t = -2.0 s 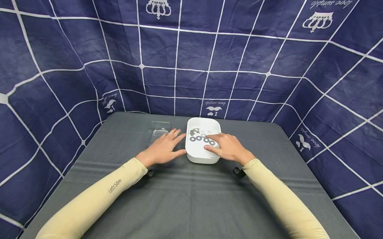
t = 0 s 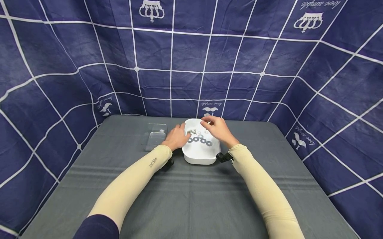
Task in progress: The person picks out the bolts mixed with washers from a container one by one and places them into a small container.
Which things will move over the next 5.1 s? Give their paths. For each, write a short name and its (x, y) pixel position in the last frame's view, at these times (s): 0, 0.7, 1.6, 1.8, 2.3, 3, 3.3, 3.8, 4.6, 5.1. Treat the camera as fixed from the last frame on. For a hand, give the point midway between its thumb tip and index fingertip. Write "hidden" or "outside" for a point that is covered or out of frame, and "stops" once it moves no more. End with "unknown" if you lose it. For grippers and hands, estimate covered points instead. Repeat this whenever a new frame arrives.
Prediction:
right hand: (199, 121) (196, 118) (194, 126) (193, 128) (193, 131) (192, 134) stops

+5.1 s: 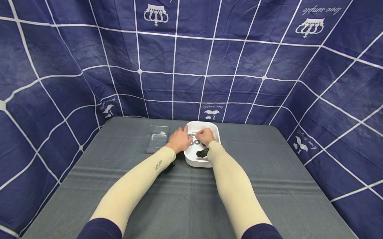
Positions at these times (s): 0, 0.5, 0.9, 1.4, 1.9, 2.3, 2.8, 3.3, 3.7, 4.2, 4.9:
small silver bolt: (193, 133) (194, 133) (194, 133) (195, 132) (196, 130) (196, 125) (193, 122) (189, 118) (187, 117) (182, 117) (175, 118)
left hand: (185, 132) (185, 132) (186, 132) (186, 132) (186, 132) (186, 132) (186, 132) (184, 130) (178, 128) (171, 128) (159, 128)
right hand: (194, 137) (195, 136) (196, 135) (196, 133) (197, 129) (197, 125) (193, 121) (190, 118) (188, 117) (183, 117) (176, 118)

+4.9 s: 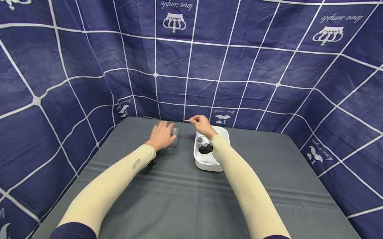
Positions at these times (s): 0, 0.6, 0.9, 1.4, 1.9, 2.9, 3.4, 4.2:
small silver bolt: (187, 121) (181, 122) (179, 122) (178, 123) (175, 124) (169, 134) (171, 141) (171, 141)
left hand: (171, 129) (162, 130) (159, 130) stops
right hand: (188, 121) (182, 122) (180, 122) (178, 123) (174, 125) (170, 134) stops

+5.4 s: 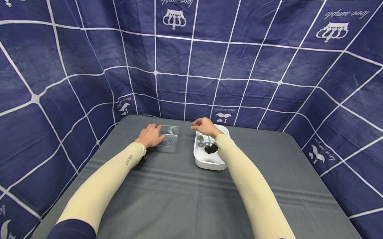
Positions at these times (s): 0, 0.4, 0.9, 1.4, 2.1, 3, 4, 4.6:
left hand: (160, 130) (161, 129) (167, 128) (173, 127) (185, 127) (198, 131) stops
right hand: (189, 127) (196, 128) (202, 128) (208, 130) (213, 132) (214, 133) (209, 133) (208, 137)

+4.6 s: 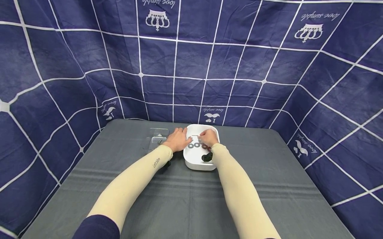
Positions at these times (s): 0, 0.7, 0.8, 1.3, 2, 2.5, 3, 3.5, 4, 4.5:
small silver bolt: (198, 139) (198, 139) (198, 139) (197, 138) (197, 138) (198, 138) (197, 137) (195, 133) (196, 131) (194, 128)
right hand: (197, 138) (197, 141) (197, 141) (197, 141) (198, 141) (198, 140) (199, 139) (197, 136) (197, 133) (197, 129)

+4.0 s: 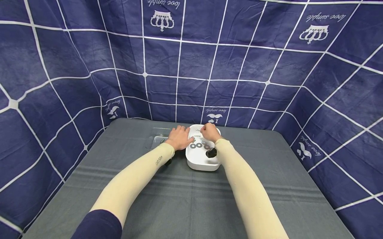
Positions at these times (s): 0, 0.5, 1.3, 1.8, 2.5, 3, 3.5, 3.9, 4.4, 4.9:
small silver bolt: (198, 131) (197, 128) (189, 124) (183, 123) (173, 126) (169, 127) (166, 129) (163, 132) (161, 135) (160, 138)
left hand: (188, 134) (187, 132) (176, 127) (167, 127) (155, 129) (151, 130) (150, 133) stops
right hand: (200, 133) (200, 129) (191, 126) (184, 125) (174, 127) (170, 128) (166, 130) (163, 132) (161, 135) (160, 137)

